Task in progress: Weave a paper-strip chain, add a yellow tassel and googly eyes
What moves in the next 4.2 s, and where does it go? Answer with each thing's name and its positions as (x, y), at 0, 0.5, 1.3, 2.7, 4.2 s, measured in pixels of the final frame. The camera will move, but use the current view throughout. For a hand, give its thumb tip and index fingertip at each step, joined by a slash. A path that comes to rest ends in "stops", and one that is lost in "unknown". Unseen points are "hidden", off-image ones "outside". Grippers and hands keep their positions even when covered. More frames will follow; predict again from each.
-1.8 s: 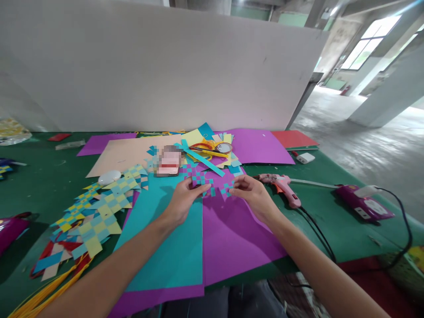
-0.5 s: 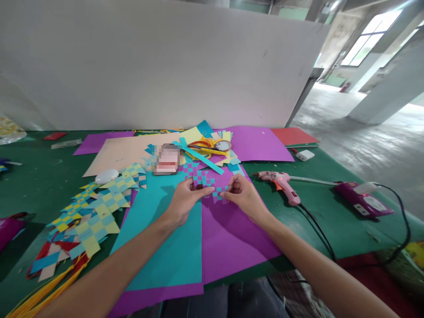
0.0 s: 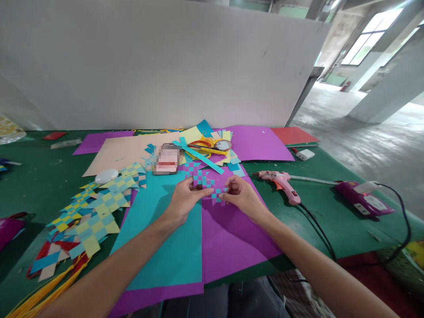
purple and teal woven paper chain: (205, 180) (207, 182) (209, 184) (210, 181) (214, 185)
left hand: (215, 189)/(205, 187) (218, 190)/(205, 189) (219, 195)/(207, 191) (216, 189)/(201, 195) (220, 200)/(212, 205)
right hand: (219, 196)/(225, 188) (218, 193)/(223, 196) stops

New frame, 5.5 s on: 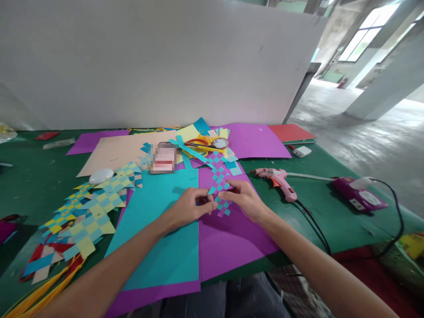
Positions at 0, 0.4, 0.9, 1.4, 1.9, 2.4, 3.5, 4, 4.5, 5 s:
purple and teal woven paper chain: (219, 184) (217, 186) (215, 194) (217, 199) (214, 193) (222, 199) (218, 206) (213, 205) (214, 213) (210, 204)
left hand: (219, 203)/(211, 212) (214, 200)/(208, 207) (217, 202)/(199, 206) (219, 207)/(198, 209) (216, 199)/(196, 203) (221, 202)/(205, 208) (217, 191)/(212, 197) (213, 189)/(205, 197) (214, 196)/(208, 201) (210, 185)/(202, 196)
right hand: (218, 194)/(237, 194) (220, 187)/(226, 195) (218, 189)/(224, 197) (226, 181)/(225, 182) (254, 162)/(249, 176) (221, 185)/(235, 196) (216, 192)/(229, 203) (261, 160)/(256, 167) (217, 190)/(233, 200) (215, 194)/(223, 207)

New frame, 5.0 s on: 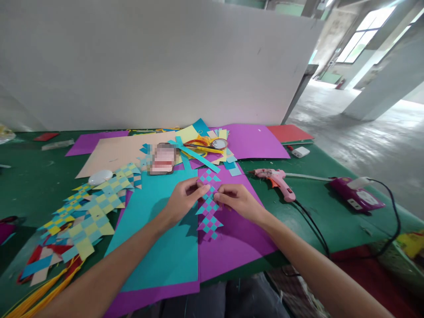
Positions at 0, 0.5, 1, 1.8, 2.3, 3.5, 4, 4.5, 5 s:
purple and teal woven paper chain: (209, 205) (209, 198) (212, 193) (210, 203) stops
bunch of yellow tassels: hidden hidden hidden hidden hidden hidden (186, 98) (184, 181) (189, 184)
left hand: (209, 186)/(201, 196) (211, 193)/(194, 199) (197, 175)/(203, 189) (199, 186)/(202, 174) (196, 191)/(196, 176) (197, 195)/(204, 184) (190, 187)/(195, 177) (186, 159)/(187, 161) (181, 165)/(187, 164)
right hand: (214, 195)/(222, 207) (212, 201)/(220, 206) (210, 203)/(230, 205) (208, 207)/(204, 199) (209, 208)/(204, 200) unknown

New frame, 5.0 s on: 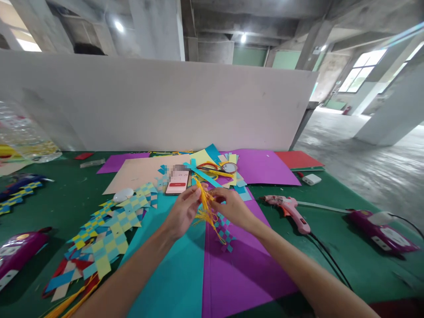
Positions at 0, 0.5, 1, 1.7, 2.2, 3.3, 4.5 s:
bunch of yellow tassels: (206, 207) (205, 206) (207, 212) (203, 217) (207, 215) (211, 212) (210, 205)
left hand: (201, 189)/(206, 189) (190, 181)/(194, 185) (191, 184)/(190, 185) (191, 183)/(191, 187) (190, 181)/(192, 185) (199, 188)/(201, 191) (198, 186)/(200, 191)
right hand: (207, 203)/(205, 199) (206, 200)/(216, 208) (203, 209)/(218, 210) (198, 224)/(214, 221) (202, 220)/(219, 221) (214, 201)/(215, 204) (239, 172)/(242, 169)

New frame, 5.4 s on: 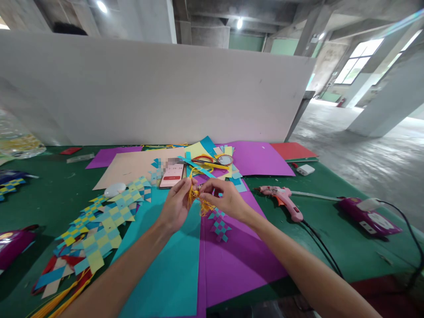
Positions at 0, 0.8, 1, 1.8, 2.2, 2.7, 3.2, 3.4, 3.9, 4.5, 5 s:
bunch of yellow tassels: (200, 197) (179, 188) (199, 208) (213, 214) (209, 207) (215, 201) (214, 215) (219, 217) (218, 211) (207, 210) (204, 209)
left hand: (192, 180)/(195, 184) (177, 172)/(178, 175) (197, 182)/(200, 186) (218, 206)/(214, 208) (211, 198)/(210, 202) (213, 199)/(208, 198) (212, 201)/(208, 206) (214, 205)/(210, 211) (213, 208)/(204, 215) (208, 207)/(187, 213) (211, 198)/(201, 199)
right hand: (201, 195)/(201, 195) (196, 212)/(192, 219) (211, 177)/(210, 186) (222, 168)/(225, 178) (211, 185)/(206, 190) (215, 183)/(210, 180) (215, 184)/(212, 182) (217, 180)/(213, 176) (226, 167)/(219, 159) (228, 170)/(217, 157) (218, 167)/(213, 163)

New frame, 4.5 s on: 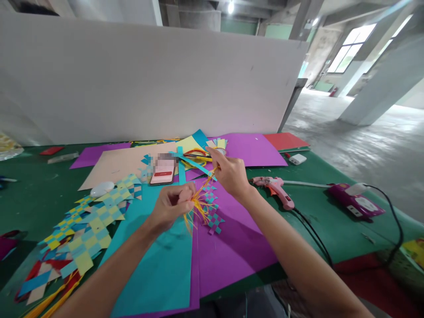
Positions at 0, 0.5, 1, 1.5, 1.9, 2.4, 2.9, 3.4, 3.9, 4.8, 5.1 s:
bunch of yellow tassels: (197, 205) (192, 205) (185, 205) (176, 194) (184, 200) (182, 215) (179, 185) (199, 159) (205, 162) (203, 166) (203, 166)
single yellow tassel with cord loop: hidden (214, 175) (217, 184) (214, 186) (215, 181) (215, 185) (225, 173) (222, 177) (226, 175) (242, 168) (209, 183)
left hand: (196, 202)/(174, 209) (200, 193)/(191, 194) (187, 183)/(185, 194) (173, 170)/(172, 176) (201, 194)/(199, 189) (180, 189)/(165, 201) (181, 170)/(185, 175) (193, 158)/(194, 150) (207, 153)/(204, 142) (203, 187)/(203, 199) (205, 187)/(209, 191)
right hand: (218, 163)/(206, 150) (206, 160)/(201, 157) (204, 185)/(211, 191) (199, 186)/(208, 191) (203, 173)/(216, 180) (202, 192)/(211, 191) (220, 158)/(220, 169) (219, 162)/(209, 169) (222, 160)/(213, 166) (236, 155)/(228, 148) (208, 179)/(200, 169)

